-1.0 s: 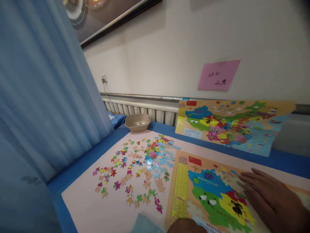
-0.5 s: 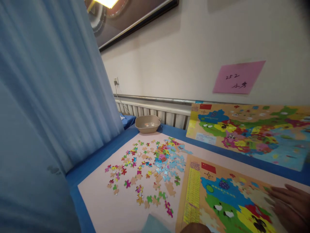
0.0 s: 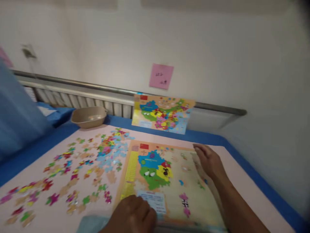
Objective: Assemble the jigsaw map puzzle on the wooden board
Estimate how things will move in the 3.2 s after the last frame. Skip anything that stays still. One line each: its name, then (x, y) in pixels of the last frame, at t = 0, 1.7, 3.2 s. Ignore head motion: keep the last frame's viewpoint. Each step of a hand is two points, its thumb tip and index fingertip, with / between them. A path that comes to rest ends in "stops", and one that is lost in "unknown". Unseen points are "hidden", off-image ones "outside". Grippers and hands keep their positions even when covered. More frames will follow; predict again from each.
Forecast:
left hand: (151, 208)/(150, 216) (153, 211)/(153, 218) (154, 214)/(155, 219)
right hand: (199, 147)/(194, 144) (192, 184)/(191, 186) (190, 183)/(190, 183)

